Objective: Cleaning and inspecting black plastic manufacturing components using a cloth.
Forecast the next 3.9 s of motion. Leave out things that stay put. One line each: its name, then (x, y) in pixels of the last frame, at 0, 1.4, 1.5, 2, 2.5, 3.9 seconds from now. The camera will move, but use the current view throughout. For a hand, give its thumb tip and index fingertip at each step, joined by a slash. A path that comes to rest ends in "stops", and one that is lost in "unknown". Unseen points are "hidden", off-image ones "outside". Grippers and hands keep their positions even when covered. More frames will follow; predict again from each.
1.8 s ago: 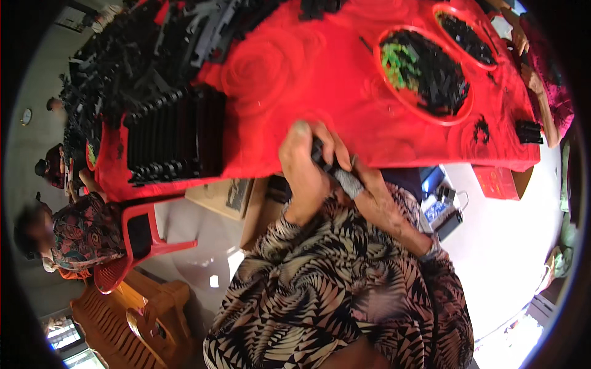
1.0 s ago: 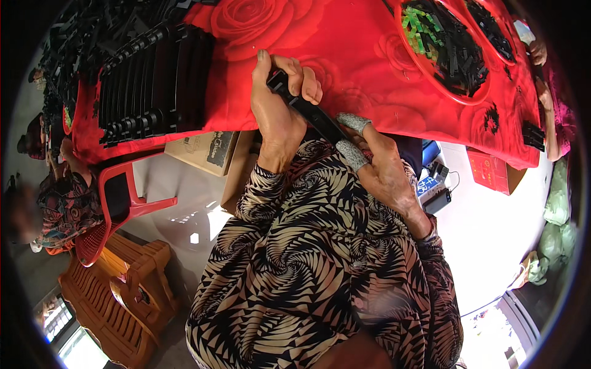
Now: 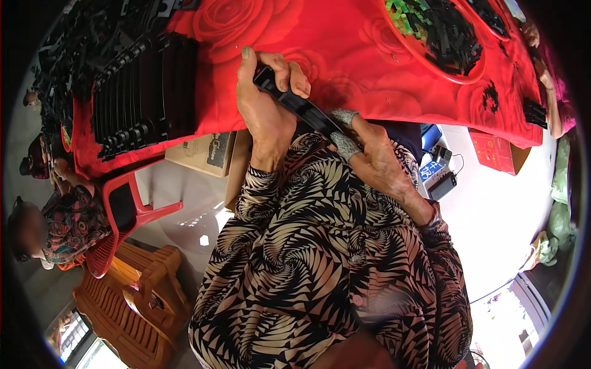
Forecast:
long black plastic bracket: (303, 109) hidden hidden hidden (361, 111) (290, 74)
left hand: (245, 49)/(275, 70) (377, 66)/(390, 103) (377, 66)/(388, 102) (369, 60)/(385, 97) (337, 47)/(364, 75) (187, 25)/(227, 29)
right hand: (354, 151)/(349, 135) (380, 118)/(369, 102) (378, 119)/(369, 102) (370, 119)/(367, 95) (365, 124)/(360, 101) (358, 126)/(347, 92)

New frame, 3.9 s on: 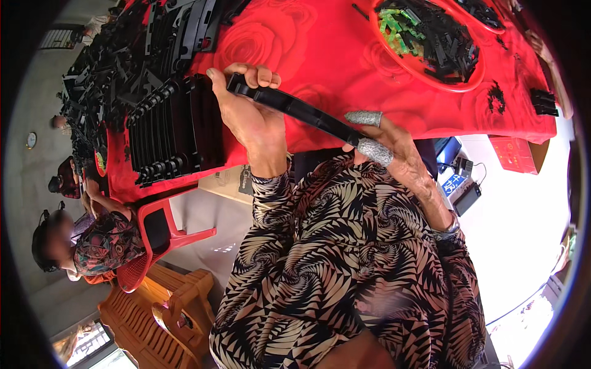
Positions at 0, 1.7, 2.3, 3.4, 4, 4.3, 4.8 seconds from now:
long black plastic bracket: (297, 109) (321, 126) (322, 130) (319, 135) (336, 139) (323, 144) (318, 140)
left hand: (205, 72)/(239, 74) (240, 67)/(295, 86) (259, 66)/(300, 86) (260, 85)/(299, 99) (276, 86)/(321, 104) (260, 103)/(301, 115) (245, 106)/(282, 108)
right hand: (364, 148)/(352, 118) (365, 160)/(358, 136) (362, 166)/(354, 147) (353, 163)/(343, 140) (357, 160)/(340, 157) (353, 167)/(340, 162) (361, 173)/(358, 147)

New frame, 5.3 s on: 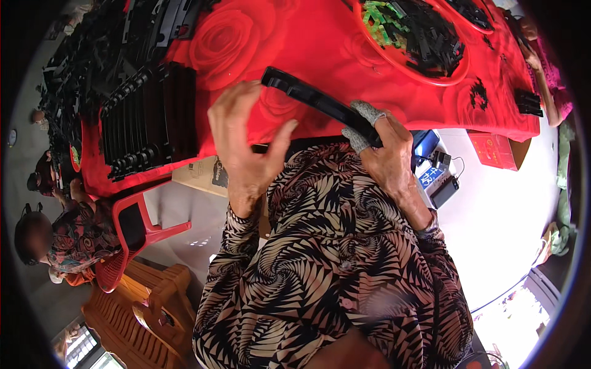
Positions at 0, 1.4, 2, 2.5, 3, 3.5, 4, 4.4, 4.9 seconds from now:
long black plastic bracket: (323, 101) (269, 191) (279, 182) hidden hidden hidden hidden hidden hidden
left hand: (289, 118)/(257, 86) (270, 186)/(268, 189) (281, 177)/(277, 182) (290, 165)/(291, 167) (316, 118)/(316, 113) (264, 197)/(267, 191) (297, 178)/(296, 177) (336, 90)/(339, 77) (328, 82)/(325, 75)
right hand: (360, 139)/(360, 111) (356, 117)/(352, 107) (360, 117)/(354, 107) (363, 116)/(359, 106) (353, 128)/(347, 112) (349, 135)/(346, 112) (351, 121)/(349, 111) (355, 122)/(352, 109) (356, 123)/(351, 110)

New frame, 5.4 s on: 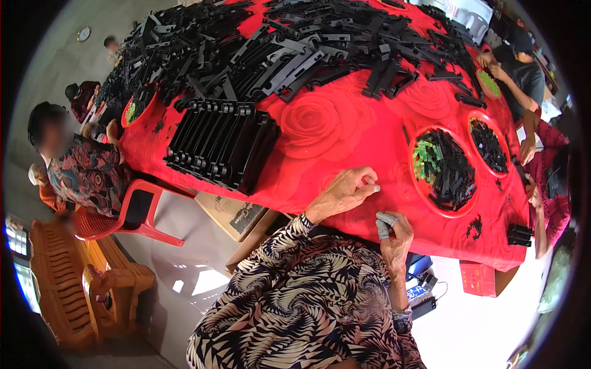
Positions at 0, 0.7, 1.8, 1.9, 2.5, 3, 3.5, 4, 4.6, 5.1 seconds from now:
bunch of black plastic brackets: (294, 72) (294, 72) (294, 72) (294, 72) (297, 72) (333, 88) (359, 87) (367, 94) stops
left hand: (378, 188)/(375, 181) (360, 131)/(344, 120) (270, 94)/(267, 89) (263, 94)/(250, 76) (268, 95)/(258, 61) (329, 85)/(318, 49) (350, 85)/(329, 70) (243, 95)/(232, 79) (297, 80)/(275, 64) (296, 86)/(273, 74)
right hand: (380, 224)/(381, 216) (380, 223)/(381, 215) (376, 230)/(377, 221) (374, 231)/(375, 222) (372, 231)/(375, 223) (371, 238)/(372, 233) (372, 232)/(374, 227) (370, 229)/(373, 223) (369, 231)/(372, 224) (371, 236)/(373, 223)

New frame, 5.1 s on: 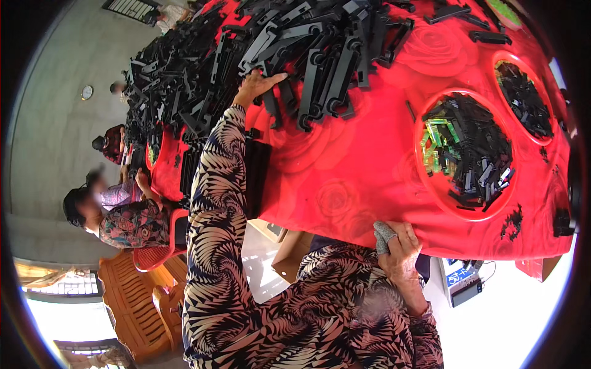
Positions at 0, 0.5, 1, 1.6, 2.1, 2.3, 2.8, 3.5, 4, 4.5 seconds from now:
long black plastic bracket: hidden (306, 102) (331, 98) (312, 127) (322, 159) (327, 167) (319, 181) (367, 239) (353, 210) (356, 203)
left hand: (286, 78)/(261, 71) (309, 58)/(299, 69) (333, 75)/(316, 73) (290, 100)/(300, 96) (296, 133)/(318, 122) (300, 139)/(321, 131) (281, 170)/(309, 197) (351, 240)/(372, 235) (336, 211)/(355, 205) (335, 206)/(352, 201)
right hand: (384, 241)/(383, 228) (382, 238)/(380, 226) (389, 230)/(385, 219) (394, 226)/(389, 216) (376, 228)/(379, 215) (358, 224)/(352, 211) (373, 210)/(354, 232) (416, 206)/(413, 191) (443, 152)/(444, 147) (446, 162)/(448, 148)

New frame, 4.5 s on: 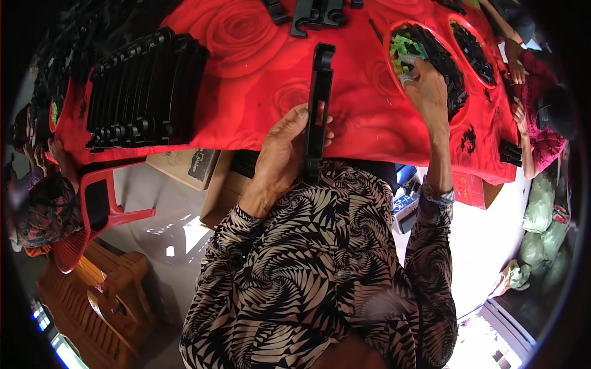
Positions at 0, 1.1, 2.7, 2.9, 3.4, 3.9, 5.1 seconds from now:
long black plastic bracket: (319, 113) (336, 106) (337, 123) (326, 143) (328, 129) stops
left hand: (303, 109)/(320, 105) (330, 105)/(336, 114) (332, 111)/(336, 120) (340, 130)/(337, 134) (336, 148)/(333, 131) (330, 131)/(327, 120) (318, 139)/(320, 115)
right hand: (412, 79)/(412, 68) (360, 120)/(362, 104) (360, 152)/(364, 128) (381, 145)/(385, 112) (375, 148)/(365, 122) (364, 144)/(358, 119) (353, 151)/(347, 124)

